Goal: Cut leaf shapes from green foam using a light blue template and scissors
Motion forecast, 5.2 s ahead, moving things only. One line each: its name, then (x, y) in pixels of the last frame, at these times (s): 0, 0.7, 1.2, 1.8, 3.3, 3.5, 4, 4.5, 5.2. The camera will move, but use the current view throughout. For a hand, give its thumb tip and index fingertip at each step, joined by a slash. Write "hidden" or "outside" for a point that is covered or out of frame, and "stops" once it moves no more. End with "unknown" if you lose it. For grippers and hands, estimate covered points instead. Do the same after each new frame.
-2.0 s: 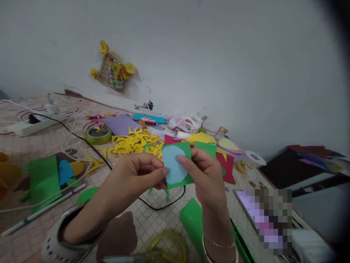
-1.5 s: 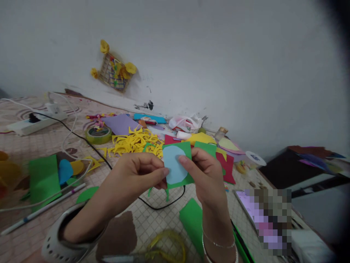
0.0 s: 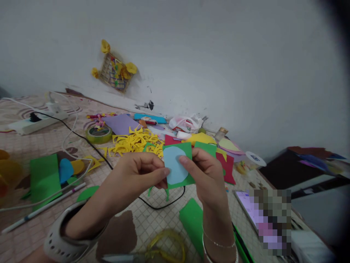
green foam piece with light blue template: (178, 165) (165, 156) (161, 170) (148, 157) (133, 158) (132, 160) stops
scissors with red and yellow handles: (150, 254) (150, 254) (150, 254) outside (171, 181) stops
left hand: (173, 174)/(166, 180) (170, 163)/(168, 163) (170, 176)/(158, 183) (161, 162)/(153, 163) (146, 155)/(143, 157) (147, 158)/(143, 164) (149, 157)/(146, 161) stops
right hand: (177, 157)/(183, 166) (174, 161)/(178, 165) (168, 175)/(175, 178) outside/(162, 245) (159, 223)/(164, 173) (157, 230)/(166, 173) (158, 228)/(165, 173) (156, 202)/(160, 174) (153, 214)/(158, 177)

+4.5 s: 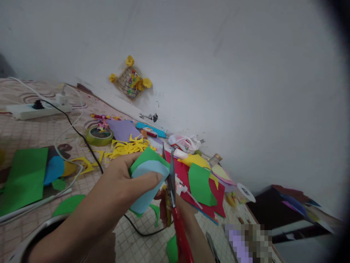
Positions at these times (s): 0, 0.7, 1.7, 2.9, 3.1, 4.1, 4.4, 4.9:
green foam piece with light blue template: (149, 178) (149, 179) (150, 180) (149, 181) (149, 181) (159, 199) stops
scissors with red and yellow handles: (173, 204) (174, 204) (176, 206) (177, 205) (177, 205) (200, 232) stops
left hand: (165, 176)/(160, 180) (166, 177)/(160, 181) (168, 182)/(158, 179) (165, 186)/(157, 183) (167, 185)/(156, 182) (174, 203)/(168, 201) stops
right hand: (152, 227)/(158, 193) (147, 243)/(155, 197) (144, 261)/(159, 197) (165, 208)/(157, 203) (169, 211)/(159, 207) outside/(187, 217) outside/(189, 217) outside/(193, 219)

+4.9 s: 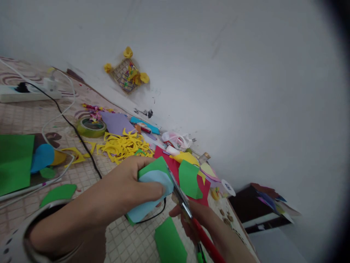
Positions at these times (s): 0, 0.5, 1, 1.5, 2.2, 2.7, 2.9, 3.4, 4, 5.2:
green foam piece with light blue template: (153, 186) (153, 186) (154, 187) (154, 187) (155, 188) (155, 188) (155, 188) (155, 188) (159, 189) (153, 154)
scissors with red and yellow handles: (189, 213) (189, 214) (188, 214) (189, 214) (189, 215) (189, 215) (189, 215) (189, 214) (215, 213) (190, 182)
left hand: (167, 190)/(162, 189) (167, 190)/(165, 190) (168, 192)/(164, 192) (169, 193)/(163, 192) (169, 195)/(159, 195) (170, 192)/(158, 193) (169, 194)/(159, 194) (169, 195)/(158, 194) (172, 197)/(161, 195) (167, 161)/(163, 163)
right hand: outside/(181, 205) outside/(179, 205) outside/(180, 208) outside/(179, 211) outside/(179, 215) outside/(179, 212) outside/(179, 214) outside/(179, 216) (209, 245)/(197, 224) (172, 180)/(164, 181)

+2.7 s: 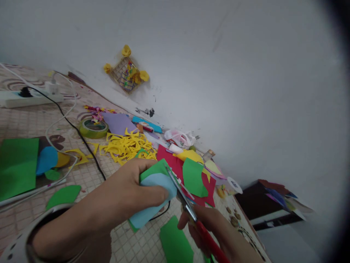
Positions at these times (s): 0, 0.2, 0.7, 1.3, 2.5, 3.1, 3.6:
green foam piece with light blue template: (156, 190) (155, 190) (156, 189) (160, 190) (153, 153) (144, 145) (145, 152)
scissors with red and yellow handles: (193, 216) (193, 216) (193, 215) (221, 214) (193, 182) (155, 209) (159, 196)
left hand: (171, 194)/(159, 195) (170, 196)/(160, 196) (171, 197)/(160, 195) (174, 199)/(163, 196) (168, 160)/(164, 163) (159, 153)/(150, 163) (162, 161)/(148, 172)
right hand: outside/(183, 212) outside/(183, 215) outside/(183, 216) (216, 250)/(202, 225) (174, 180)/(166, 181) (139, 213)/(123, 225) (125, 254)/(136, 195)

